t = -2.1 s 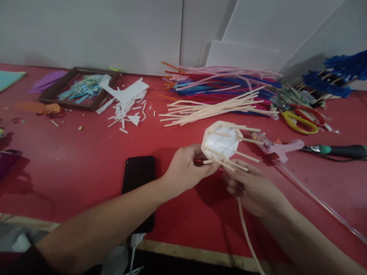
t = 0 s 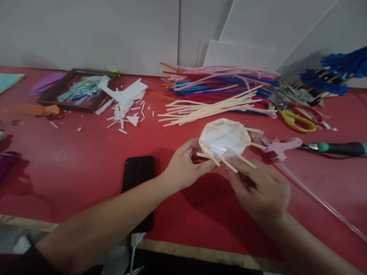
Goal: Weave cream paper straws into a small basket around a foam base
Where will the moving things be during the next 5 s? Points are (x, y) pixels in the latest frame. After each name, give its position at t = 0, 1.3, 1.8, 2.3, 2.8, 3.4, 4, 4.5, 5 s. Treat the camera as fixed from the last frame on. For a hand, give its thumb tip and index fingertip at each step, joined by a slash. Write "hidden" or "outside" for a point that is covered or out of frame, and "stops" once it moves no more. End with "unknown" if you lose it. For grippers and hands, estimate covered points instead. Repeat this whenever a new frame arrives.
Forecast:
small cream woven basket with white foam base: (224, 141) (234, 146) (217, 139) (219, 141) (216, 141) (217, 143) (226, 139) (222, 140) (219, 142)
left hand: (224, 164)/(213, 150) (235, 176)/(212, 149) (222, 158)/(207, 147) (219, 157)/(206, 146) (218, 158)/(206, 143) (223, 160)/(210, 148) (228, 162)/(217, 151) (226, 162)/(217, 156) (222, 161)/(214, 154)
right hand: (230, 166)/(220, 164) (229, 165)/(228, 165) (227, 160)/(239, 164) (226, 163)/(219, 162) (233, 159)/(231, 153) (231, 160)/(229, 157) (230, 162)/(225, 159) (226, 164)/(220, 159) (224, 166)/(214, 161)

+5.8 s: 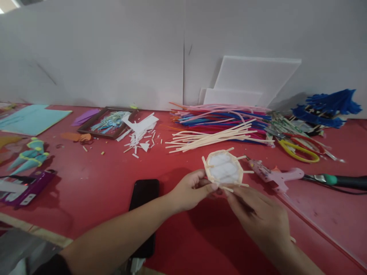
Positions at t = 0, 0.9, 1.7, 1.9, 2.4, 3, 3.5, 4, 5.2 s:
small cream woven basket with white foam base: (223, 169) (215, 167) (220, 170) (221, 170) (214, 169) stops
left hand: (224, 186)/(222, 180) (217, 183)/(215, 182) (227, 191)/(220, 187) (226, 190)/(219, 185) (220, 191)/(220, 179) (221, 182)/(221, 178) (221, 185)/(217, 181) (220, 184)/(218, 181) (222, 189)/(218, 185)
right hand: (231, 190)/(223, 188) (222, 188)/(214, 185) (226, 195)/(216, 192) (226, 192)/(218, 189) (227, 189)/(217, 186) (225, 188)/(217, 186) (224, 188)/(218, 186) (224, 189)/(221, 190) (230, 185)/(223, 182)

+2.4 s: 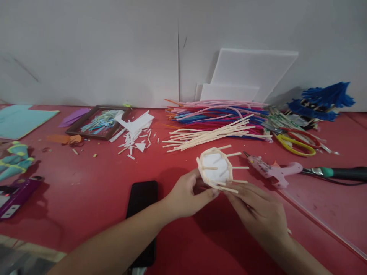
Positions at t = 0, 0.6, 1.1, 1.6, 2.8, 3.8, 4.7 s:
small cream woven basket with white foam base: (215, 168) (216, 167) (216, 167) (218, 168) (216, 166) (208, 160) (210, 159)
long cream weaving straw: hidden hidden hidden hidden hidden (214, 190) (239, 223)
left hand: (222, 192)/(221, 179) (223, 183)/(223, 178) (224, 186)/(218, 181) (223, 184)/(219, 181) (225, 190)/(219, 185) (212, 173)/(202, 172) (207, 171)/(201, 171)
right hand: (230, 189)/(219, 187) (228, 188)/(219, 186) (226, 188)/(220, 186) (227, 190)/(223, 191) (233, 185)/(225, 182) (222, 196)/(217, 198) (288, 169)/(276, 158)

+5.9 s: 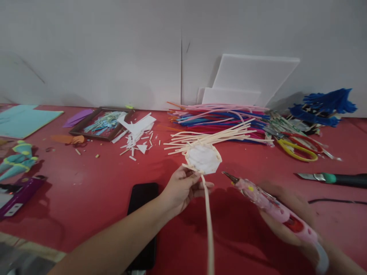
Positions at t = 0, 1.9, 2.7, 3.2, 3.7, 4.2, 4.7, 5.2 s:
pink hot glue gun: (272, 206) (265, 191) (244, 208) (229, 206) (226, 205) (230, 206) (229, 204) (232, 204)
long cream weaving straw: (209, 225) (175, 230) (180, 233) stops
left hand: (203, 173)/(197, 171) (199, 169)/(191, 167) (201, 168)/(192, 170) (200, 170)/(193, 171) (196, 170)/(192, 171) (195, 170)/(192, 169) (195, 169)/(192, 169) (199, 170)/(193, 168)
right hand: (257, 202)/(253, 194) (244, 188)/(242, 186) (242, 205)/(237, 199) (237, 205)/(231, 199) (234, 203)/(229, 200) (237, 202)/(232, 199) (236, 202)/(231, 198) (234, 198)/(236, 204)

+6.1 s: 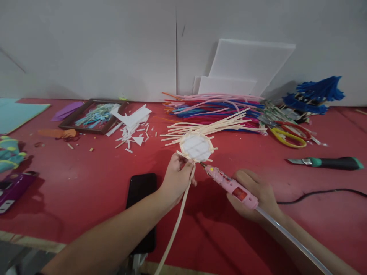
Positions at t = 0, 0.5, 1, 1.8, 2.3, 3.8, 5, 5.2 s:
small cream woven basket with white foam base: (196, 147) (197, 147) (196, 147) (195, 146) (194, 146) (197, 147) (206, 153) (207, 153)
pink hot glue gun: (231, 186) (231, 186) (232, 187) (232, 185) (235, 184) (248, 155) (252, 153) (252, 153)
long cream weaving straw: (179, 218) (179, 218) (180, 217) (179, 218) (178, 218) (212, 220) (227, 175) (229, 174)
left hand: (197, 159)/(189, 158) (196, 160)/(189, 160) (198, 159)/(189, 158) (192, 159)/(188, 157) (192, 159)/(187, 159) (198, 158)/(191, 159) (201, 165)/(196, 163) (204, 166)/(197, 164)
right hand: (232, 184)/(242, 194) (233, 187)/(243, 195) (233, 185)/(241, 194) (235, 185)/(242, 192) (235, 185)/(245, 193) (260, 161)/(247, 153) (222, 172)/(221, 175) (221, 172)/(222, 176)

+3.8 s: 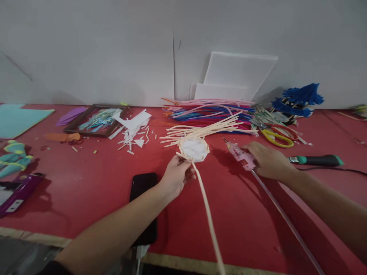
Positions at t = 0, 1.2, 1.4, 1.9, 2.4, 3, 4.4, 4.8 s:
small cream woven basket with white foam base: (194, 148) (202, 153) (203, 153) (204, 154) stops
long cream weaving straw: (208, 214) (221, 172) (222, 172) (223, 172) (218, 172) (237, 205) (228, 177) hidden
left hand: (195, 158)/(188, 159) (198, 165)/(193, 163) (200, 165)/(194, 163) (204, 164)/(195, 162) (208, 165)/(197, 161) (213, 175)/(205, 158) (210, 168)/(203, 165) (210, 170)/(204, 164)
right hand: (252, 161)/(241, 153) (216, 170)/(215, 173) (216, 169)/(216, 173) (214, 170)/(216, 172) (211, 171)/(211, 173) (212, 170)/(218, 175) (218, 172)/(221, 178) (218, 173)/(209, 171)

